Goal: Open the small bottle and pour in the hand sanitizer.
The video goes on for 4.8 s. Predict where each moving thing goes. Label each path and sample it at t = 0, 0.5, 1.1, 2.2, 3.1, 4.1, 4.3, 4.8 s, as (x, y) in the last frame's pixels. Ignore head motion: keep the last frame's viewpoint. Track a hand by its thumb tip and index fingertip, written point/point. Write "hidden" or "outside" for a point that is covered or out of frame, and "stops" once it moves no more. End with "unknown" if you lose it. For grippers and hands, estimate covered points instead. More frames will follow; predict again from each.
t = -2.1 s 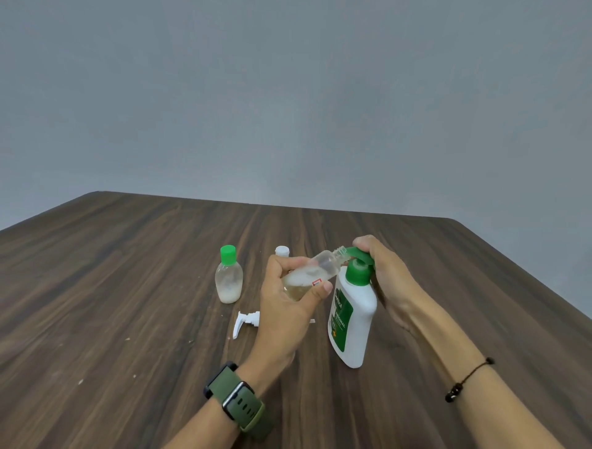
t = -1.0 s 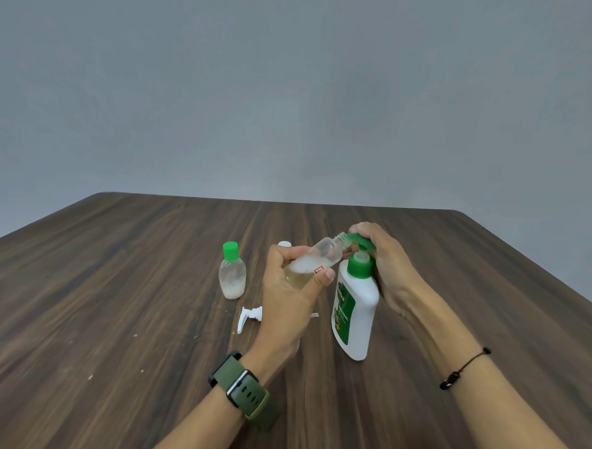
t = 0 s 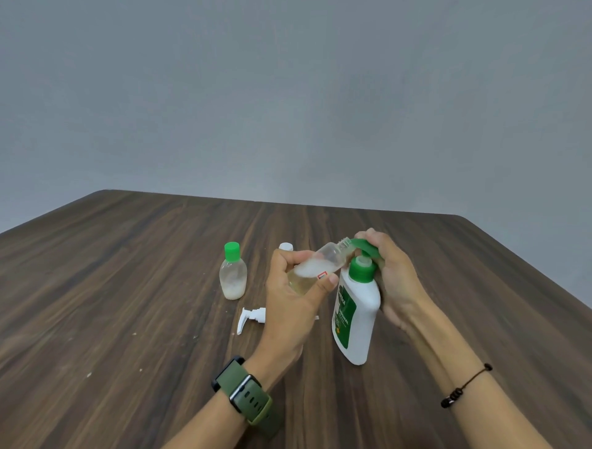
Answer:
left hand: (339, 275)/(315, 255) (334, 279)/(313, 259) (332, 283)/(312, 264) (333, 276)/(312, 257) (339, 276)/(314, 257) (331, 275)/(311, 253) (332, 285)/(309, 263) (331, 282)/(310, 262)
right hand: (360, 230)/(356, 253) (356, 235)/(358, 248) (356, 242)/(359, 253) (353, 231)/(358, 242) (356, 235)/(360, 247) (353, 236)/(357, 246) (348, 246)/(352, 259) (350, 240)/(353, 251)

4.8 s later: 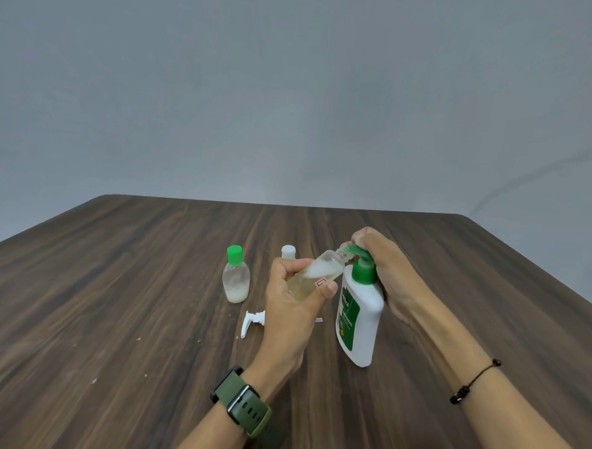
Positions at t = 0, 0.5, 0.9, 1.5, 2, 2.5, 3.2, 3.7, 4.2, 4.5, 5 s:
small clear cylindrical bottle with red sticker: (316, 273) (317, 271) (318, 274) (320, 272) (322, 273) (330, 276) (333, 271) (329, 275) (326, 275) (328, 274) (323, 275)
left hand: (334, 284)/(313, 265) (336, 283)/(314, 263) (345, 286)/(316, 264) (344, 284)/(319, 267) (340, 285)/(326, 265) (337, 283)/(341, 261) (341, 279)/(343, 256) (338, 283)/(338, 258) (335, 284)/(336, 259) (336, 282)/(337, 257) (332, 283)/(332, 257)

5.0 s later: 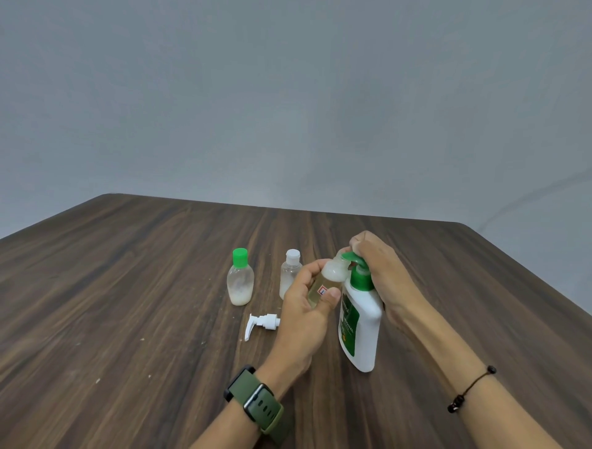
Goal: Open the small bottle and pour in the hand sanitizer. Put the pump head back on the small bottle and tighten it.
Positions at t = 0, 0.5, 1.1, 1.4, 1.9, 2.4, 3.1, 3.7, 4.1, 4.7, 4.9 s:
small clear cylindrical bottle with red sticker: (329, 280) (336, 278) (326, 277) (252, 272) (201, 294) (226, 292) (248, 281) (265, 277) (267, 277) (271, 277) (273, 283)
white pump head: (266, 321) (266, 321) (266, 321) (266, 321) (252, 311) (243, 195) (243, 224) (252, 229) (255, 226) (259, 228) (264, 229)
left hand: (338, 288)/(339, 262) (343, 287)/(345, 262) (335, 286)/(337, 261) (262, 280)/(262, 254) (217, 300)/(208, 277) (239, 297)/(232, 272) (259, 282)/(260, 255) (271, 281)/(273, 252) (273, 280)/(275, 251) (275, 280)/(280, 256) (275, 285)/(288, 259)
right hand: (349, 248)/(352, 258) (359, 246)/(364, 256) (375, 228)/(376, 229) (300, 241)/(289, 241) (257, 307)/(259, 313) (252, 186)/(247, 178) (221, 230)/(246, 229) (256, 225)/(252, 215) (256, 235)/(257, 216) (272, 231)/(265, 228) (275, 224)/(258, 225)

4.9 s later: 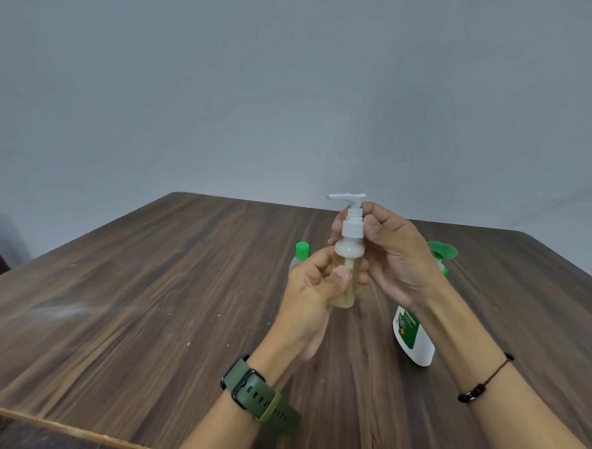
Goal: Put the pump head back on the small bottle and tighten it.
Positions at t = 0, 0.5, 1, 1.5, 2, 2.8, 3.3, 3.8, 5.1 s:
small clear cylindrical bottle with red sticker: (347, 269) (344, 270) (339, 264) (341, 265) (337, 265) (336, 262) (328, 265) (315, 272) (278, 290)
white pump head: (353, 218) (354, 211) (351, 208) (350, 215) (350, 213) (342, 213) (338, 215) (324, 227) (279, 261)
left hand: (351, 270)/(359, 249) (356, 260)/(363, 253) (346, 255)/(355, 248) (344, 259)/(354, 248) (341, 258)/(353, 249) (339, 256)/(351, 248) (335, 262)/(341, 248) (319, 270)/(325, 251) (259, 289)/(262, 260)
right hand: (358, 215)/(338, 217) (359, 216)/(338, 209) (332, 218)/(334, 210) (346, 221)/(337, 206) (337, 228)/(338, 210) (341, 215)/(328, 207) (321, 221)/(326, 217) (295, 238)/(307, 231) (285, 272)/(282, 255)

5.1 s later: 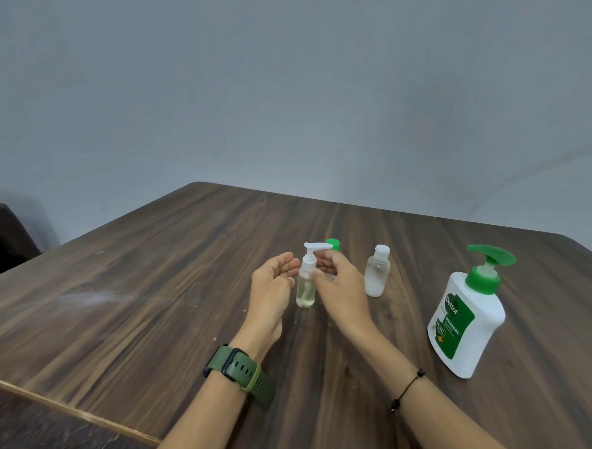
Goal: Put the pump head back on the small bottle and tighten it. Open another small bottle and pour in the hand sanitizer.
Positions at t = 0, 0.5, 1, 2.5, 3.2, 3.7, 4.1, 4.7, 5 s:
small clear oval bottle: hidden (326, 275) (359, 286) (386, 282) (425, 255) (418, 252) (418, 251) (412, 264) (412, 266)
green bottle cap: (332, 243) (332, 243) (378, 257) (366, 348) stops
left hand: (287, 286)/(289, 256) (281, 279)/(281, 241) (402, 313)/(366, 264) (416, 301)/(407, 269) (422, 268)/(446, 231) (415, 259)/(438, 232) (416, 258)/(437, 231) (419, 270)/(422, 245) (419, 271)/(422, 246)
right hand: (314, 269)/(312, 251) (331, 260)/(319, 236) (352, 259)/(372, 263) (549, 221)/(531, 236) (486, 237)/(457, 263) (485, 242)/(464, 275) (480, 243)/(453, 268) (479, 248)/(471, 269) (478, 254)/(475, 265)

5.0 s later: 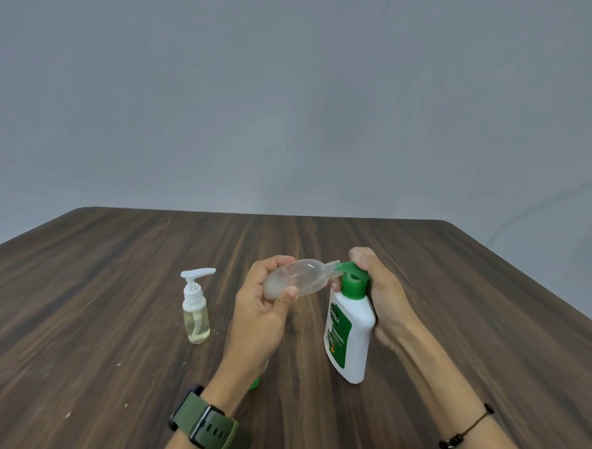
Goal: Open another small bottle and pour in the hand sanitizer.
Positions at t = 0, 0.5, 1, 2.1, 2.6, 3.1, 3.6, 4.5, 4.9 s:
left hand: (298, 285)/(294, 260) (297, 286)/(293, 260) (299, 290)/(289, 265) (306, 289)/(295, 267) (307, 299)/(295, 269) (310, 295)/(298, 267) (309, 297)/(297, 268) (310, 298)/(297, 271) (309, 302)/(299, 271)
right hand: (348, 259)/(348, 270) (348, 260)/(347, 274) (349, 255)/(350, 261) (349, 259)/(348, 269) (348, 257)/(345, 266) (349, 248)/(347, 257) (347, 255)/(345, 264) (345, 257)/(348, 270) (345, 257)/(351, 270)

